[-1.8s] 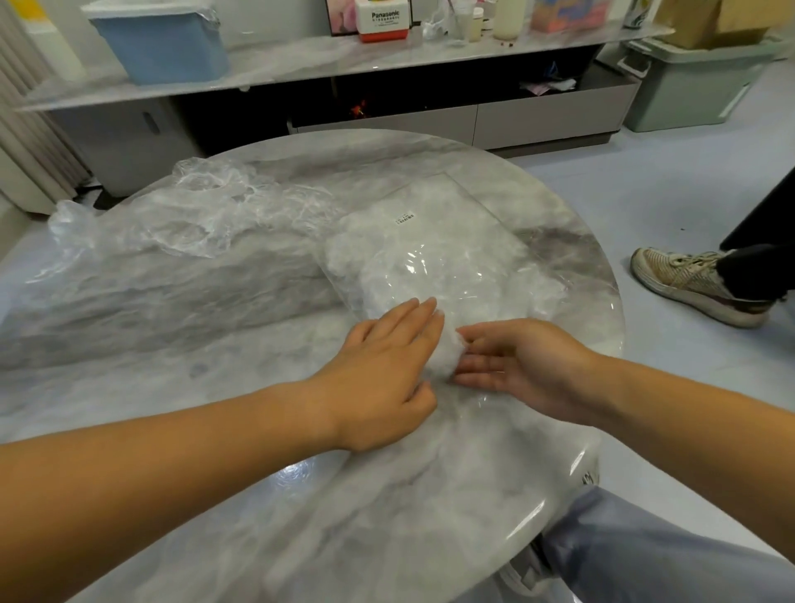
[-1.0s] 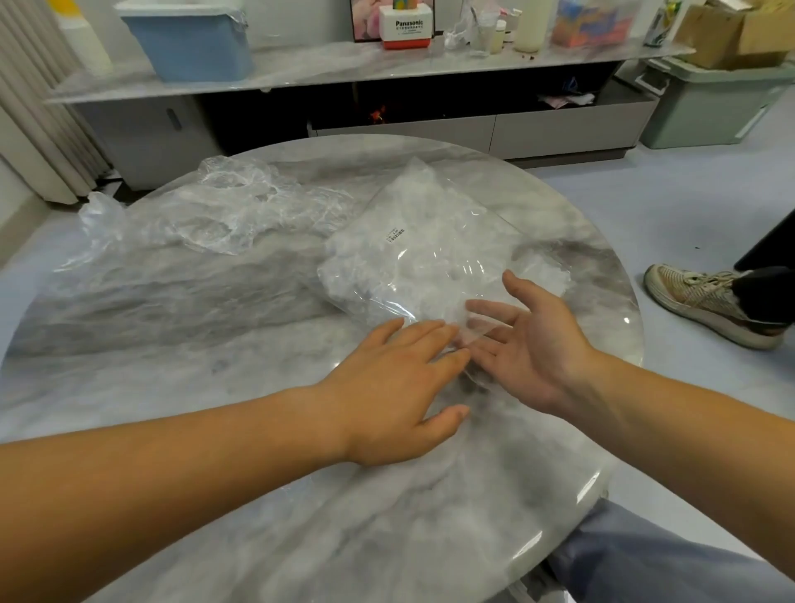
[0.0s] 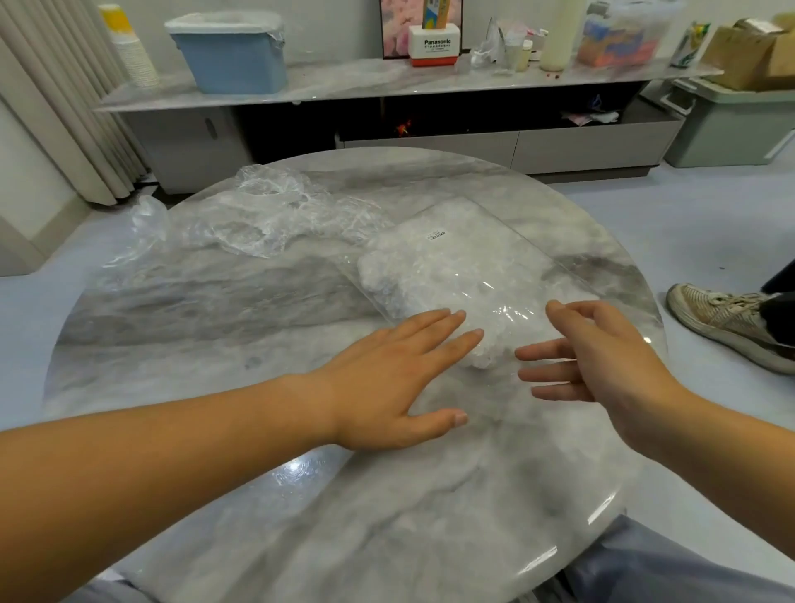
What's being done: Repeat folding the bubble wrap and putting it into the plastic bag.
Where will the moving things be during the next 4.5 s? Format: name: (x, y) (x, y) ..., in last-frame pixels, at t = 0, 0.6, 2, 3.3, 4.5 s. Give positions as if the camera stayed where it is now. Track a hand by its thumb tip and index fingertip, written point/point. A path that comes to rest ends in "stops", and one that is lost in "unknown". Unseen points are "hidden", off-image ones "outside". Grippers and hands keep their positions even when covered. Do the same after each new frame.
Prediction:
crinkled clear plastic wrap: (140, 233) (140, 233) (285, 427) (273, 388) (278, 405)
left hand: (464, 411)/(480, 324) (252, 299)/(248, 300) (225, 391)/(245, 421) (257, 437)/(264, 440) (261, 424)/(267, 333)
right hand: (550, 296)/(553, 304) (269, 256)/(281, 290) (320, 345)/(326, 393) (286, 457)/(299, 426) (306, 423)/(312, 386)

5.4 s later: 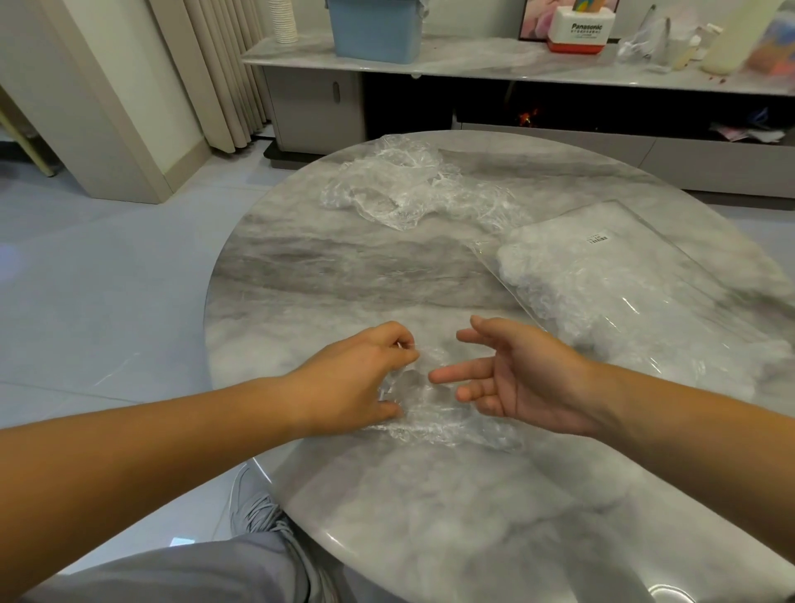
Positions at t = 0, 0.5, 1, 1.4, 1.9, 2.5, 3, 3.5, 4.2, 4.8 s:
crinkled clear plastic wrap: (435, 404) (435, 402) (434, 400) (420, 429) (420, 422) (411, 393) (390, 402) (389, 416) (470, 420) (440, 401)
left hand: (408, 406)/(425, 347) (400, 407)/(415, 347) (392, 409)/(410, 355) (386, 429)/(386, 407) (385, 447)/(399, 409) (391, 407)/(400, 406) (399, 382)/(354, 341) (380, 391)/(364, 382) (432, 385)/(447, 403) (431, 353)/(459, 401)
right hand: (467, 323)/(452, 342) (470, 340)/(457, 361) (466, 364)/(446, 384) (485, 490)/(448, 419) (489, 474)/(461, 431) (455, 461)/(446, 426) (442, 492)/(437, 440) (436, 491)/(412, 436) (480, 393)/(494, 381) (454, 359)/(450, 412)

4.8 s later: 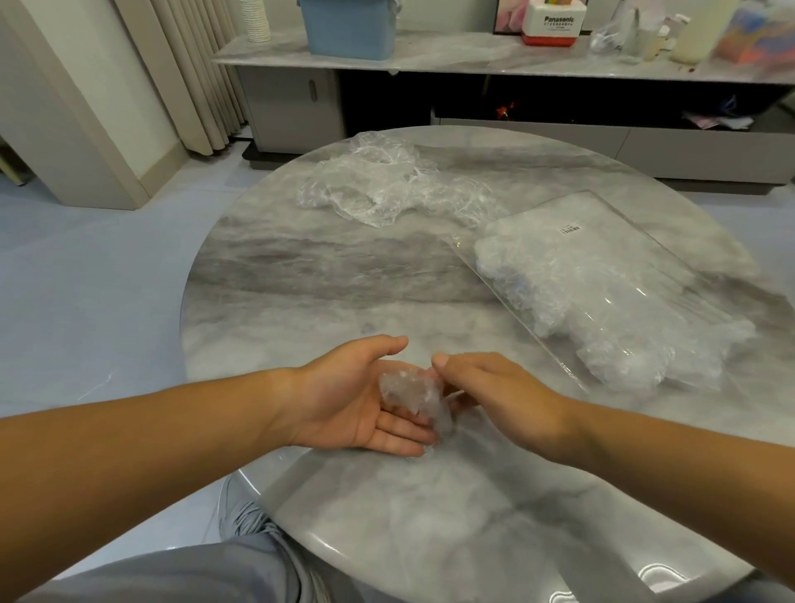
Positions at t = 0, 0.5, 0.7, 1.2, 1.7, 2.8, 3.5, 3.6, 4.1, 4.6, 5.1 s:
clear plastic bag with label: (601, 290) (601, 290) (601, 290) (601, 290) (601, 290) (609, 273) (598, 271) stops
crinkled clear plastic wrap: (416, 395) (392, 406) (394, 413) (481, 312) (722, 296) hidden hidden hidden hidden hidden hidden
left hand: (406, 348)/(438, 394) (377, 369)/(368, 386) (388, 400)/(405, 411) (425, 323)/(464, 320) (642, 296)/(665, 264) (619, 429)/(621, 370) (619, 415)/(645, 346) (623, 418)/(653, 346) (608, 413)/(653, 341) (500, 297)/(482, 279) (374, 237)/(373, 233)
right hand: (427, 353)/(427, 406) (406, 482)/(399, 420) (406, 471)/(390, 415) (560, 299)/(494, 317) outside/(698, 282) (725, 283)/(627, 301) (716, 292)/(640, 311) (707, 291)/(619, 316) (738, 295)/(672, 315) (679, 254)/(663, 294) (388, 220)/(393, 256)

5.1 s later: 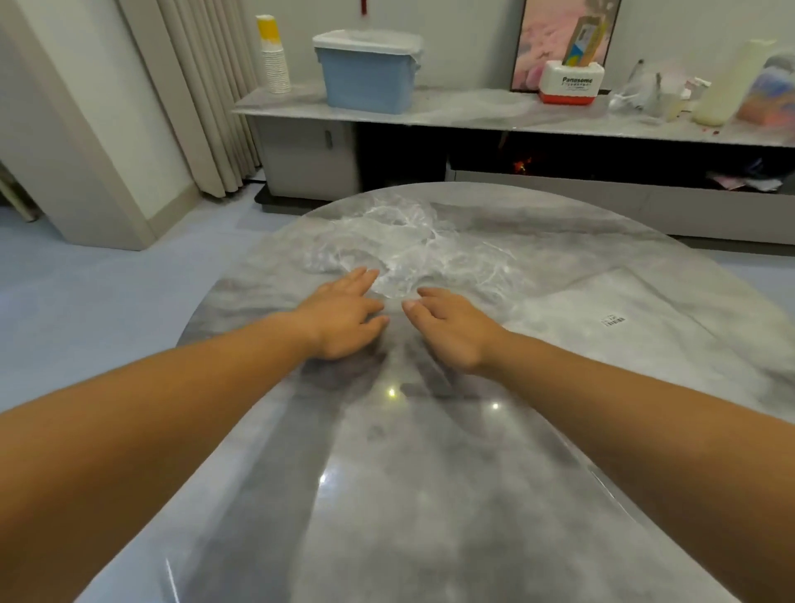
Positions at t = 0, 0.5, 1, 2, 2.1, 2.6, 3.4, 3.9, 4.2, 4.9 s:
crinkled clear plastic wrap: (366, 259) (366, 327) (394, 498) (435, 504) (431, 542) (422, 568) (414, 562) (423, 576) (414, 571) (408, 546)
left hand: (386, 315)/(386, 305) (368, 412)/(376, 395) (361, 508)/(329, 431) outside/(371, 561) (379, 526)/(361, 600) outside/(392, 567) (362, 567)/(384, 504) outside/(403, 546) outside (363, 545)/(354, 551)
right hand: (405, 303)/(409, 339) (395, 363)/(430, 396) (473, 544)/(480, 528) (511, 589)/(519, 561) (517, 566)/(518, 575) outside outside/(451, 560) outside/(471, 590) outside (452, 544)/(497, 598)

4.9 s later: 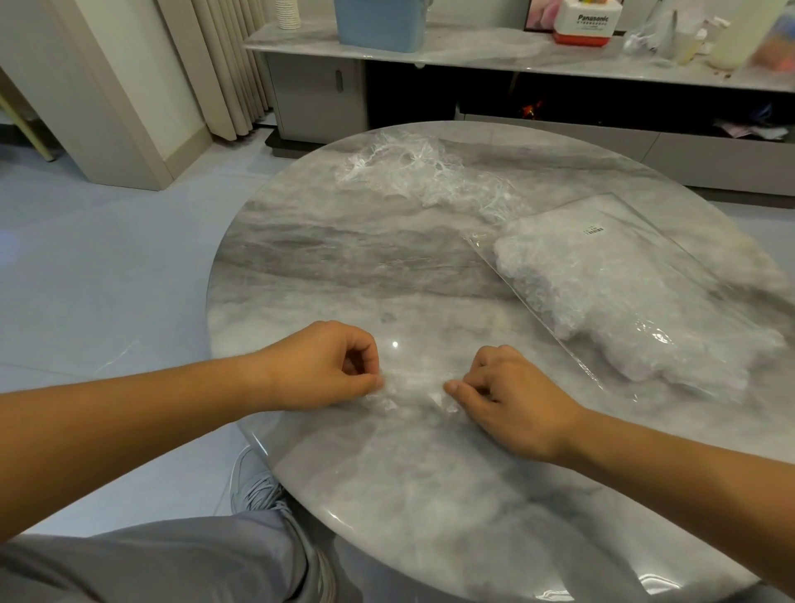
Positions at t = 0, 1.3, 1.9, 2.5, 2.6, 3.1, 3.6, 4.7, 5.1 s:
crinkled clear plastic wrap: (414, 395) (387, 376) (397, 378) (460, 395) (460, 394) (468, 388) (422, 388) (681, 298) (705, 425)
left hand: (381, 380)/(374, 382) (370, 370)/(328, 350) (400, 366)/(386, 351) (418, 351)/(443, 376) (419, 350)/(442, 377) (430, 344)/(438, 374) (415, 341)/(417, 360) (623, 290)/(657, 300) (606, 409)/(618, 374)
right hand: (449, 382)/(481, 421) (421, 445)/(401, 389) (420, 442)/(400, 390) (476, 372)/(493, 340) (473, 380)/(499, 358) (462, 364)/(489, 372) (438, 413)/(425, 421) (774, 266)/(693, 288) (794, 350)/(727, 424)

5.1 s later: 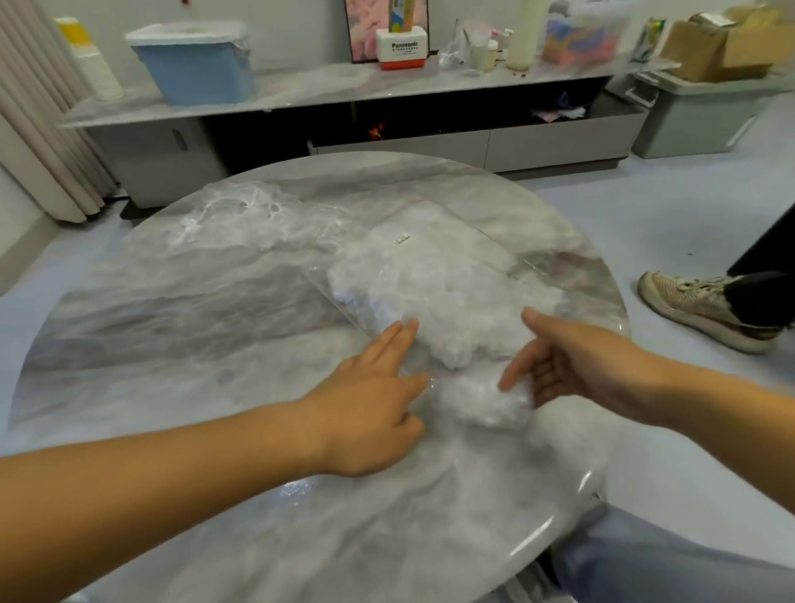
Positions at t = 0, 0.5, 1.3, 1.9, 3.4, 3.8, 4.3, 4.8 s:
clear plastic bag with label: (435, 283) (431, 272) (436, 279) (420, 297) stops
crinkled clear plastic wrap: (484, 398) (458, 357) hidden hidden hidden hidden hidden hidden
crinkled clear plastic wrap: (211, 221) (211, 221) (211, 221) (211, 221) (269, 394) (272, 399) stops
left hand: (414, 408)/(432, 369) (431, 396)/(446, 337) (409, 429)/(440, 357) (271, 302)/(267, 289) (235, 491)/(242, 439) (245, 478)/(255, 477) (235, 447)/(239, 456) (225, 475)/(228, 447)
right hand: (523, 313)/(505, 389) (494, 295)/(453, 348) (454, 295)/(427, 331) (362, 253)/(359, 301) (262, 456)/(304, 453) (268, 488)/(284, 441) (265, 493)/(279, 454) (287, 427)/(297, 450)

